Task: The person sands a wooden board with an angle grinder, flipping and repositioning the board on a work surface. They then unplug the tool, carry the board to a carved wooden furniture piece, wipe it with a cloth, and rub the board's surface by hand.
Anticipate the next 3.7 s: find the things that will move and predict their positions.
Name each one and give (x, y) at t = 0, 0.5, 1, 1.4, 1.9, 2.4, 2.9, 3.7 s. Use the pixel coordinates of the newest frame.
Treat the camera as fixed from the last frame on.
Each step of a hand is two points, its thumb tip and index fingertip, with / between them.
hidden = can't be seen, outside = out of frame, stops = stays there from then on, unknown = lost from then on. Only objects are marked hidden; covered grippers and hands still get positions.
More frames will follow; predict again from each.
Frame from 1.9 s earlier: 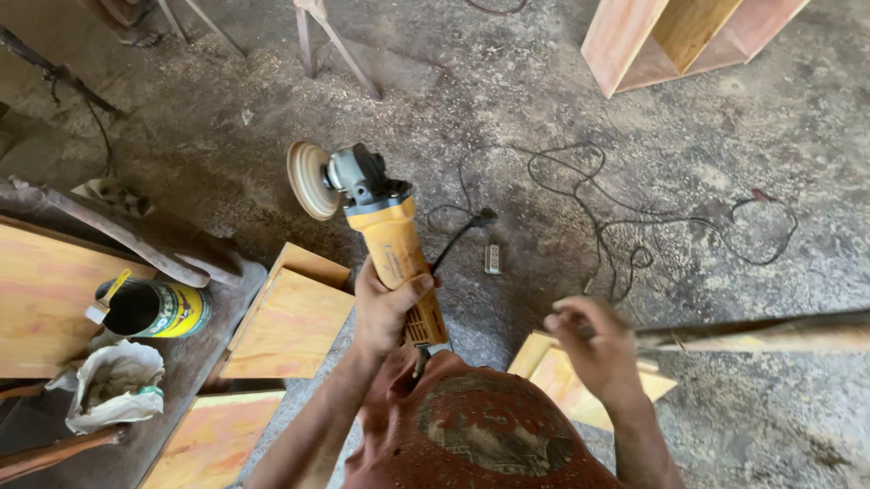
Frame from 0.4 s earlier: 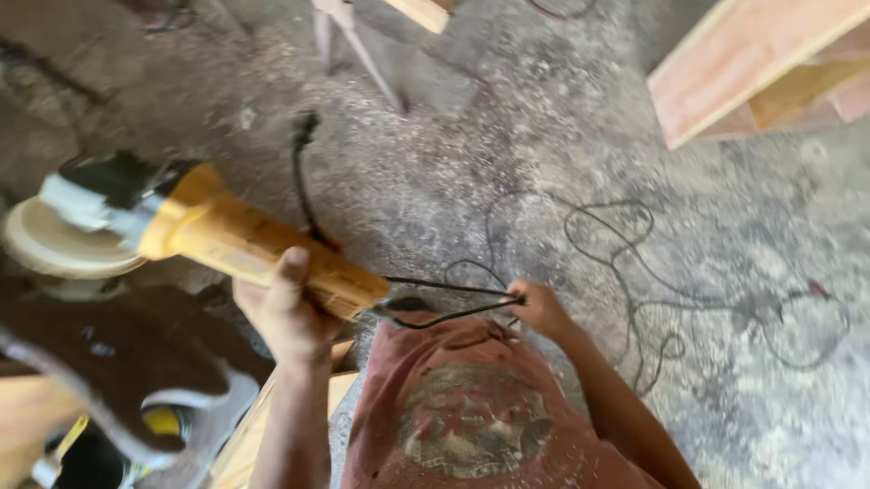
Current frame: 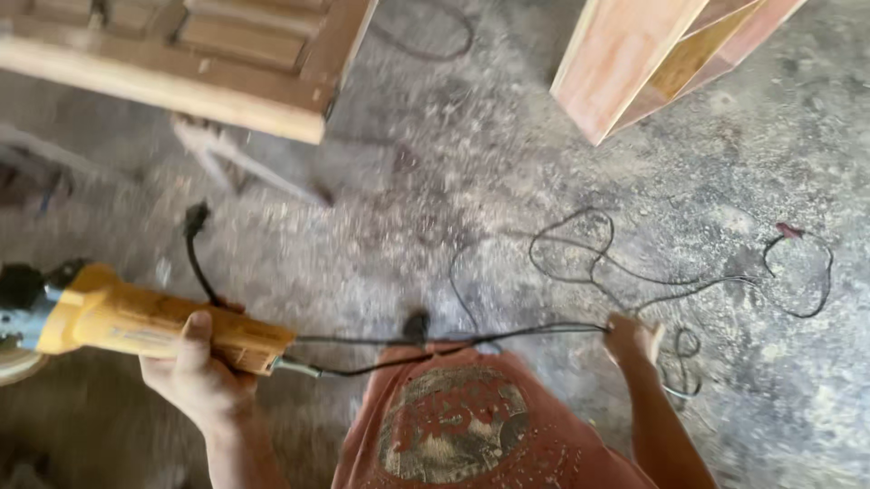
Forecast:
yellow angle grinder with black cord: (129, 319) (461, 71) (782, 26) outside outside outside outside outside
left hand: (198, 313)/(179, 297) (467, 128)/(452, 110) (729, 90)/(713, 70) (803, 21)/(783, 9) outside outside outside (708, 34)/(694, 33)
right hand: (598, 327)/(599, 330) (637, 267)/(635, 274) (770, 138)/(762, 140) (835, 69)/(832, 69) outside outside (794, 1)/outside (678, 28)/(659, 24)

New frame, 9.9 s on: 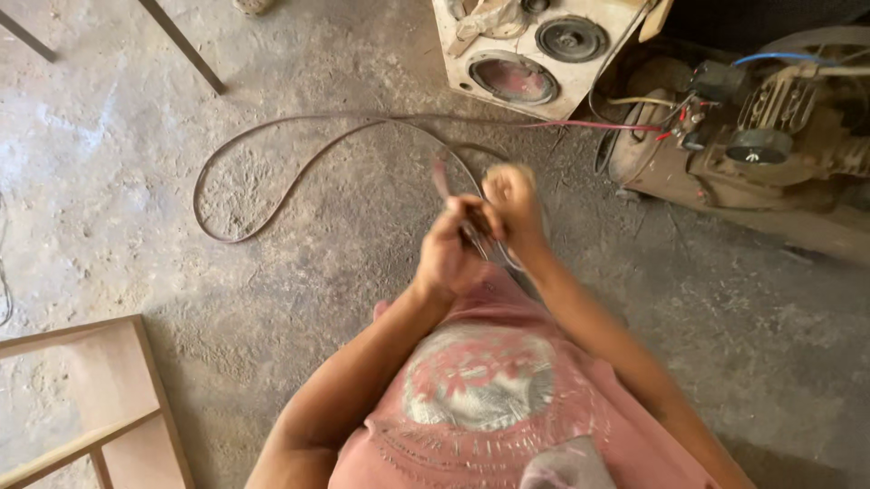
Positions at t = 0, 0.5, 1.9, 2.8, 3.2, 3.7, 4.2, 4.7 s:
reddish air hose with metal nozzle: (469, 183) (364, 178) (417, 231) (519, 204) (660, 213) (746, 277) (582, 194) (218, 127)
left hand: (454, 191)/(480, 196) (371, 170)/(395, 173) (397, 285)/(393, 273) (445, 249)/(448, 240) (545, 244)/(535, 244) (692, 144)/(670, 123) (587, 168)/(578, 146) (258, 251)/(269, 262)
right hand: (476, 163)/(482, 157) (437, 207)/(440, 212) (398, 282)/(386, 278) (664, 102)/(635, 94) (692, 248)/(676, 238) (671, 295)/(667, 290) (583, 182)/(581, 185) (262, 190)/(279, 188)

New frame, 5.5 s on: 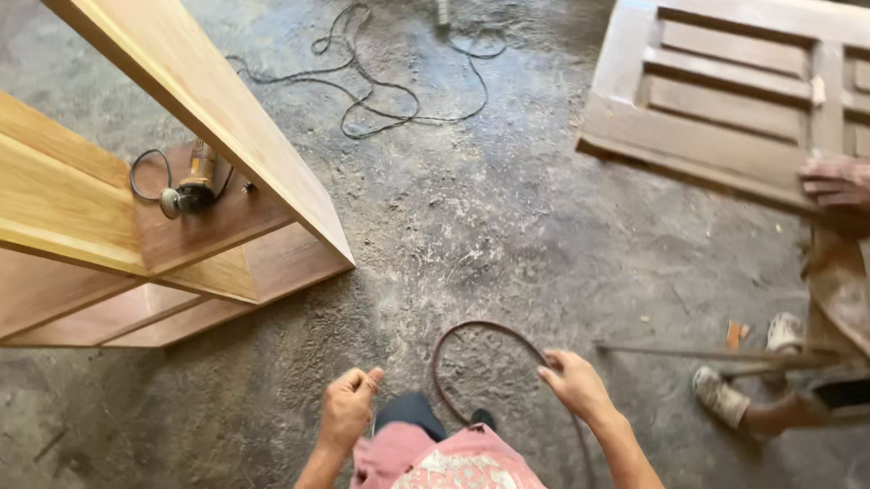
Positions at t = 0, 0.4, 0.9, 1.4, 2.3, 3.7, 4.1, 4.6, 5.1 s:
left hand: (378, 373)/(374, 395) (409, 215)/(404, 211) (485, 39)/(484, 32) outside outside outside outside outside outside
right hand: (535, 367)/(544, 346) (488, 202)/(489, 187) (530, 66)/(537, 62) outside outside outside outside outside outside

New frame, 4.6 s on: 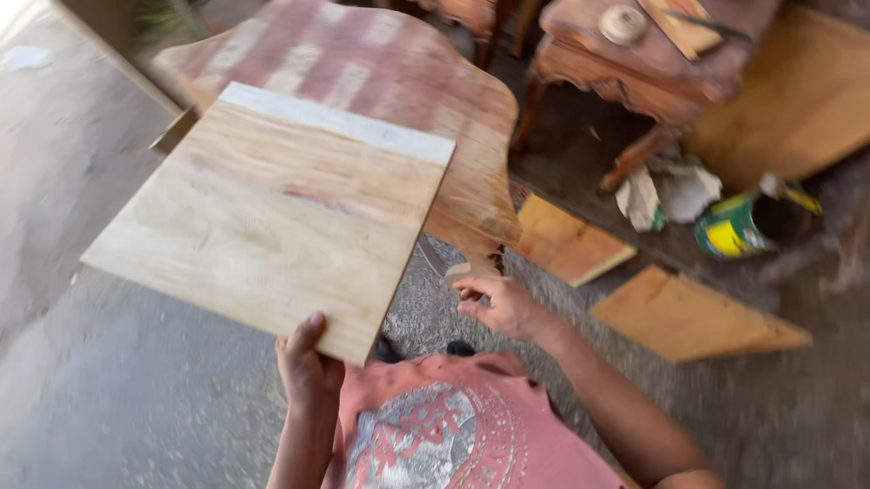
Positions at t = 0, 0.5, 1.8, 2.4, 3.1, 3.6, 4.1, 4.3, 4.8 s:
pale wooden board with white edge strip: (279, 217) (389, 157) stops
white and green paper bag: (666, 194) (666, 194) (659, 190) (683, 211) (685, 222) (654, 225) (609, 250) (636, 247) (683, 216)
crumpled strip of brown paper: hidden hidden (702, 146) (702, 146) (702, 146) (702, 146) (665, 165) (683, 197) hidden
left hand: (315, 317)/(312, 294) (444, 278)/(447, 288) (597, 242)/(584, 229) (693, 219)/(680, 216) (692, 243)/(645, 203) (661, 213)/(632, 203) (613, 219)/(588, 216) (638, 215)/(611, 203) (685, 202)/(678, 194)
right hand: (462, 310)/(457, 286) (499, 315)/(513, 298) (675, 185)/(678, 178) (742, 229)/(711, 214) (708, 209)/(683, 222) (698, 179)/(687, 190) (660, 165)/(661, 162) (676, 206)/(681, 196) (733, 210)/(720, 207)

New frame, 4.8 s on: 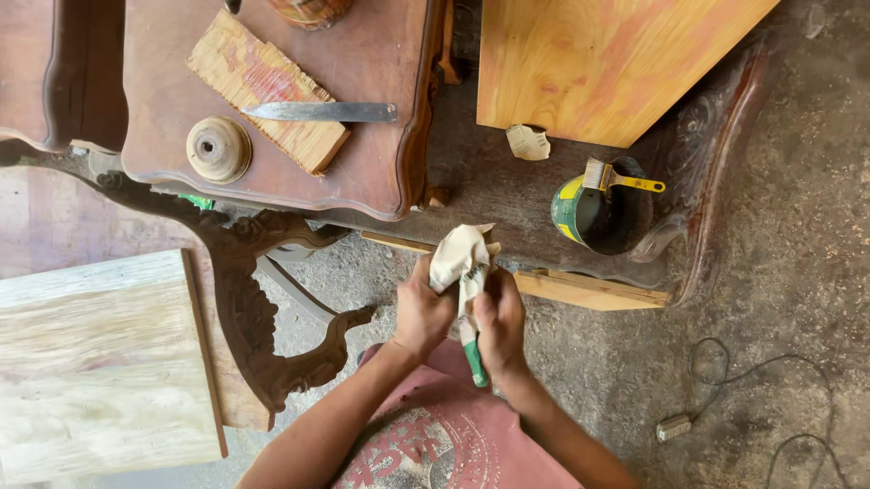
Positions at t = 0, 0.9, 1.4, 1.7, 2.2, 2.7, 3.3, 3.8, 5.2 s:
pale wooden board with white edge strip: (103, 360) (103, 360) (103, 360) (103, 360) (103, 360) (103, 360) (107, 357) (132, 348) outside
white and green paper bag: (465, 278) (454, 170) (461, 137) (461, 137) (461, 137) (461, 137) (461, 137) (461, 137) hidden
small piece of sandpaper: hidden hidden hidden hidden (312, 411) outside (151, 394) (206, 437) outside
left hand: (449, 278)/(442, 264) (432, 323)/(418, 303) (367, 344)/(353, 331) (363, 345)/(355, 330) (298, 460)/(255, 420) outside (76, 430)/(45, 420) (61, 368)/(82, 348) outside
right hand: (490, 290)/(496, 262) (446, 146)/(454, 140) (495, 127)/(509, 115) (507, 176)/(515, 166) (322, 414)/(324, 405) outside (148, 408)/(135, 385) (187, 436)/(203, 413) outside

